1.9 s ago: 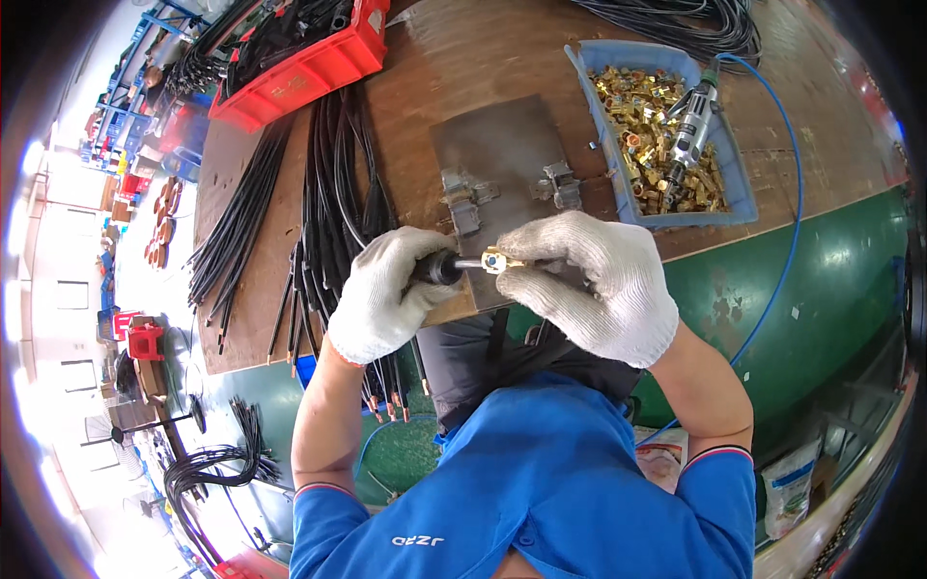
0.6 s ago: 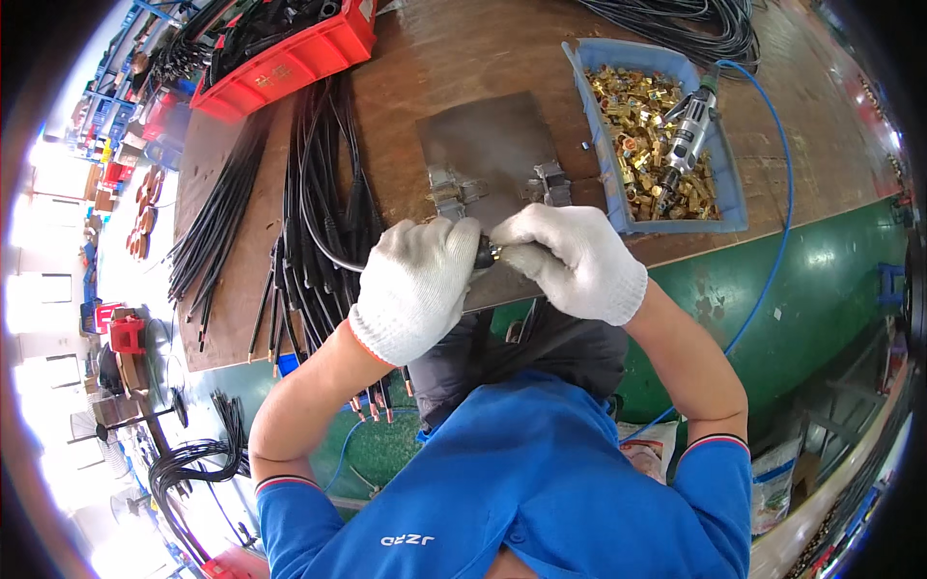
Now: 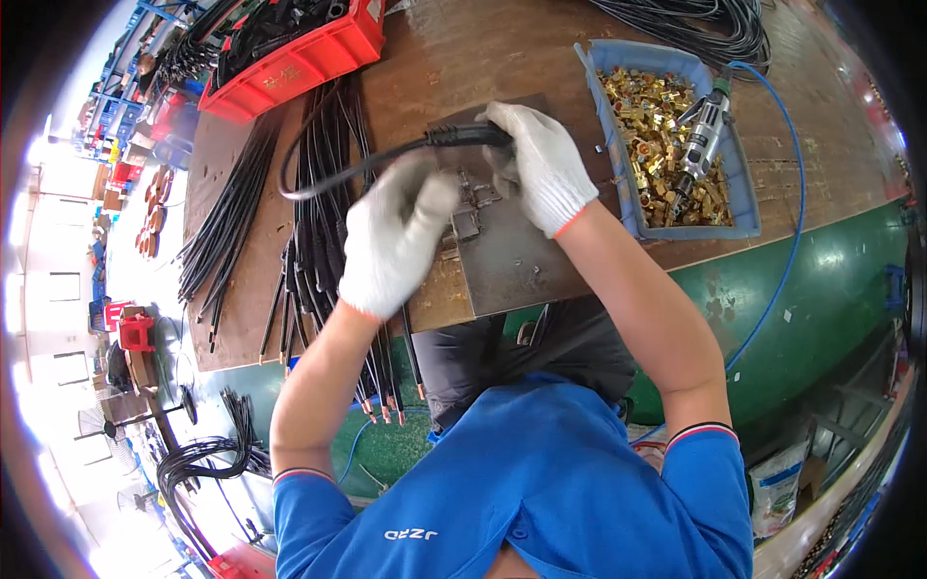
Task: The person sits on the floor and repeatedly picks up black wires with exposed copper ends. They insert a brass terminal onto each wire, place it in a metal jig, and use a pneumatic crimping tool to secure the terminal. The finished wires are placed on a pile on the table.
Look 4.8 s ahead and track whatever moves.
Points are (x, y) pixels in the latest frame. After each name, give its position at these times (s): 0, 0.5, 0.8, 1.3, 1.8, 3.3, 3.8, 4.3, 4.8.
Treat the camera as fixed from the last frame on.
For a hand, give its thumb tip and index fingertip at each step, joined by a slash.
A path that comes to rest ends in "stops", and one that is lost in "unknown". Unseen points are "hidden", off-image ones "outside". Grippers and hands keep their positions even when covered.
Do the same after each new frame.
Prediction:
black cable with rubber boot and brass end: (297, 194) (282, 115) (286, 90) (264, 191) (320, 219) (437, 106) stops
black cable with rubber boot: hidden hidden hidden hidden hidden (379, 220) (358, 199) (297, 220) (294, 230)
left hand: (437, 180)/(424, 153) (438, 94)/(456, 106) (452, 102)/(469, 105) (397, 101)/(428, 119) (391, 175)/(455, 161) (350, 301)/(328, 256) (374, 301)/(376, 264) (347, 281)/(348, 251) (421, 249)/(421, 235)
right hand: (486, 114)/(470, 128) (425, 77)/(414, 96) (439, 86)/(417, 106) (495, 82)/(491, 92) (458, 252)/(456, 198) (393, 344)/(393, 332) (391, 340)/(389, 329) (457, 272)/(464, 258) (543, 182)/(545, 181)

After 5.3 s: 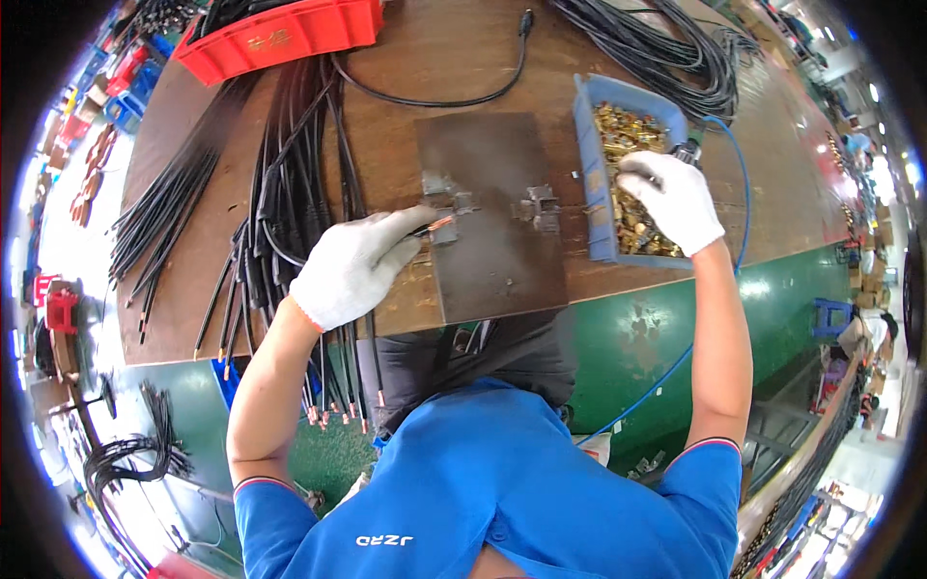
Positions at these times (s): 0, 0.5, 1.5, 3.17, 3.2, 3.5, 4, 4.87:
brass terminal: hidden (486, 199) (465, 214) (439, 205) stops
silver pneumatic screwdriver with blue hose: (682, 156) (682, 156) (682, 156) (682, 156) (682, 156) (682, 156) (684, 171) (523, 115)
left hand: (413, 245)/(426, 213) (402, 247)/(427, 207) (412, 247)/(431, 213) (412, 221)/(417, 208) stops
right hand: (629, 177)/(629, 165) (511, 198)/(494, 184) (474, 205)/(460, 203) (446, 199)/(450, 189) (447, 199)/(450, 189) (586, 147)/(592, 138) (662, 177)/(699, 154) (540, 69)/(539, 51)

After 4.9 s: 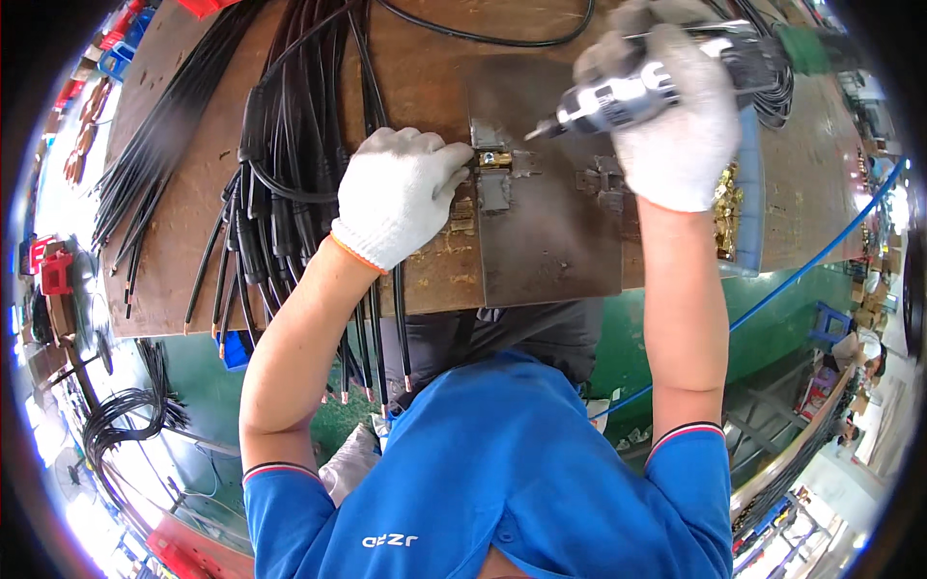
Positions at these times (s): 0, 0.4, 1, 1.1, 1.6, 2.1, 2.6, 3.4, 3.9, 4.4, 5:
black cable with rubber boot: (253, 162) (252, 159) (252, 159) (251, 162) (252, 156) (252, 181) (263, 177) (275, 186) (395, 140) (343, 187) (410, 199)
brass terminal: (495, 159) (499, 159) (497, 162) (495, 164) (494, 156) (507, 171) (523, 185) (542, 207) (692, 118) (650, 257) (591, 308)
silver pneumatic screwdriver with blue hose: (659, 87) (584, 86) (550, 80) (546, 86) (537, 77) (767, 145) (732, 161) (751, 164) stops
left hand: (456, 172)/(461, 154) (459, 171)/(461, 157) (453, 170)/(459, 154) (453, 170)/(461, 153) (457, 164)/(459, 148) (460, 188)/(460, 166) (481, 204)/(481, 180) (482, 232)/(488, 197) (344, 139)/(364, 78) (471, 254)/(484, 188) (499, 304)/(515, 249)
right hand: (678, 35)/(681, 13) (545, 69)/(560, 29) (481, 115)/(501, 64) (482, 113)/(504, 65) (463, 88)/(477, 51) (776, 89)/(771, 103) (751, 129)/(768, 134) (558, 187)/(534, 186) (726, 113)/(681, 101) (668, 267)/(653, 230) (596, 335)/(606, 299)

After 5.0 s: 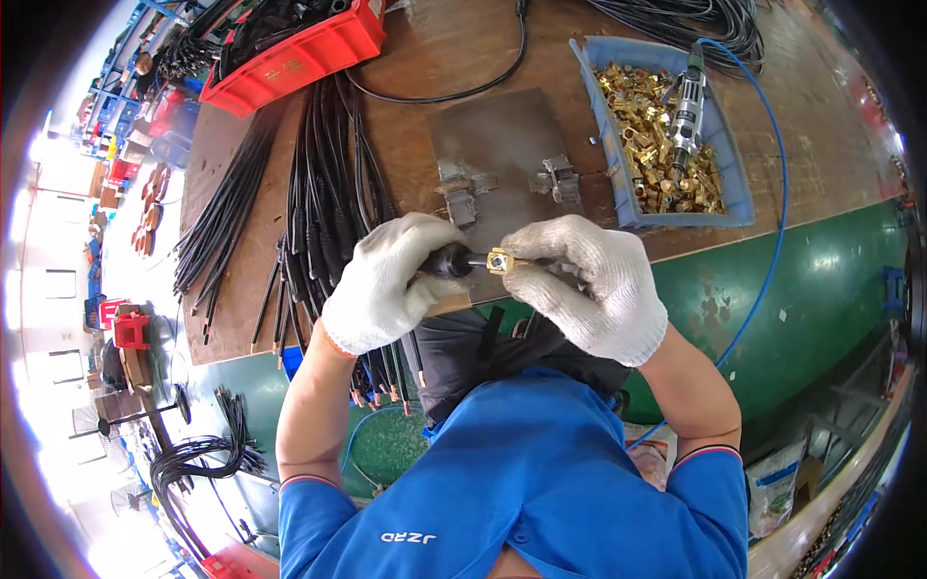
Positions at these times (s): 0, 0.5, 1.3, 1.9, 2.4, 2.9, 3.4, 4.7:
black cable with rubber boot: (359, 210) (361, 209) (321, 210) (298, 116) (308, 107) (296, 174) (314, 203) (437, 99)
brass terminal: (500, 261) (503, 262) (489, 194) hidden hidden hidden (458, 231) hidden
left hand: (459, 286)/(457, 238) (485, 288)/(480, 241) (446, 226)/(466, 134) (433, 58)/(452, 82) (451, 102)/(468, 100) (390, 94)/(419, 114) (401, 161)/(465, 161) (315, 238)/(330, 226)
right hand: (512, 283)/(513, 251) (515, 277)/(517, 256) (461, 196)/(465, 188) (474, 61)/(454, 75) (441, 88)/(430, 97) (481, 88)/(485, 91) (435, 241)/(437, 196) (408, 303)/(436, 271)

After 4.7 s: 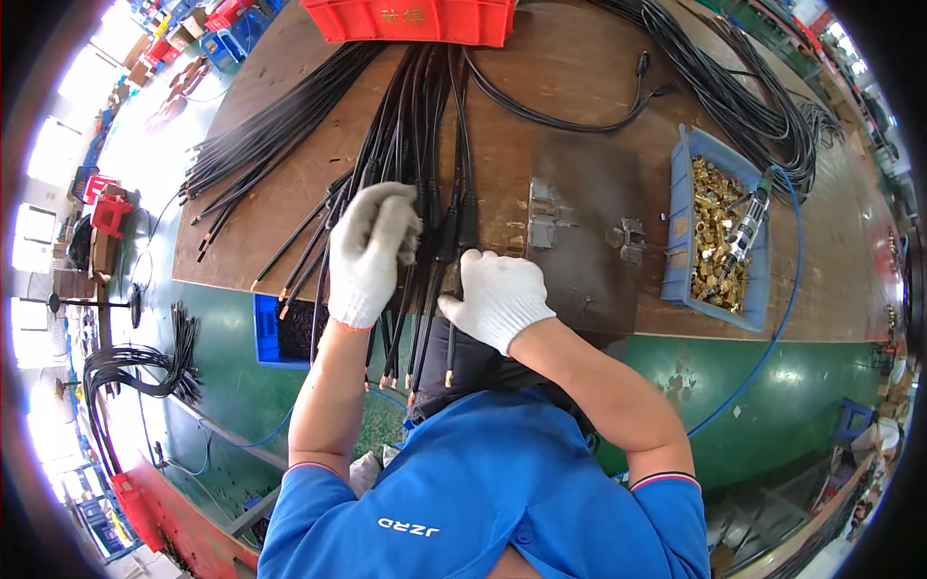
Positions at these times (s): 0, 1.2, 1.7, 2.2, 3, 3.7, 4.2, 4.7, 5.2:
black cable with rubber boot: (466, 195) (381, 179) (382, 176) (380, 176) (384, 176) (381, 176) (370, 174) stops
brass terminal: hidden hidden hidden hidden (586, 202) (581, 208) (551, 213) (539, 211) (538, 210)
left hand: (396, 203)/(411, 196) (500, 248)/(507, 234) (513, 244)/(544, 222) (519, 246)/(554, 227) (516, 217)/(556, 189) (520, 222)/(559, 193) (520, 222)/(526, 208) (515, 216)/(516, 206) (518, 218)/(517, 209)
right hand: (446, 298)/(480, 276) (597, 246)/(596, 246) (700, 208)/(698, 176) (717, 178)/(700, 163) (605, 208)/(598, 191) (601, 216)/(595, 199) (563, 224)/(558, 207) (552, 215)/(552, 205) (549, 210)/(551, 200)

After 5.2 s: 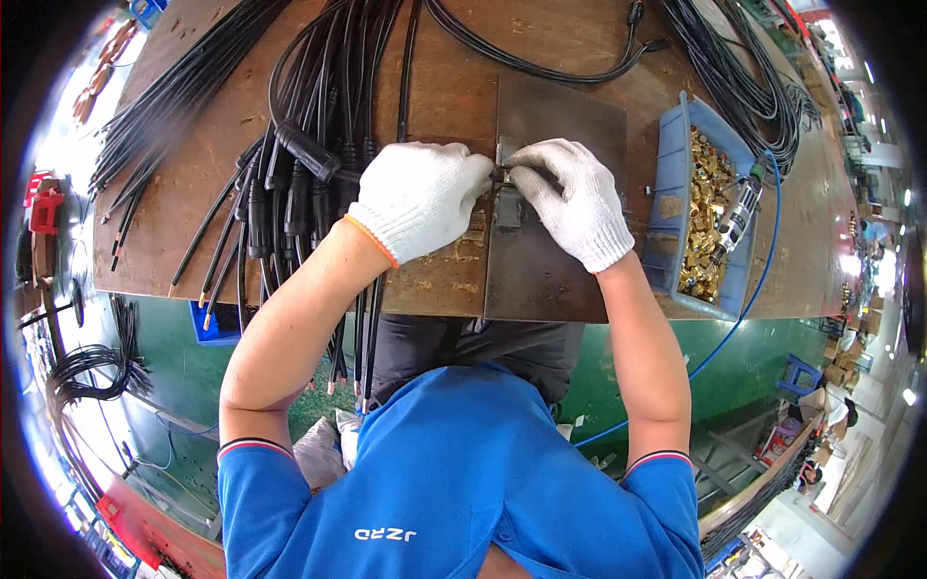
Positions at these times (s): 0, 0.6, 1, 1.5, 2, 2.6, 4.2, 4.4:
brass terminal: (504, 174) (511, 176) (512, 174) (514, 176) (513, 176) (514, 175) (522, 181) (530, 192)
silver pneumatic screwdriver with blue hose: (740, 214) (740, 214) (744, 207) (797, 226) (654, 136) (614, 117) (751, 208) (731, 216)
right hand: (518, 175)/(520, 162) (576, 166)/(574, 155) (731, 205)/(755, 204) (813, 216)/(790, 190) (647, 97)/(654, 73) (547, 164)/(548, 97) (763, 151)/(759, 161) (737, 173)/(736, 184)

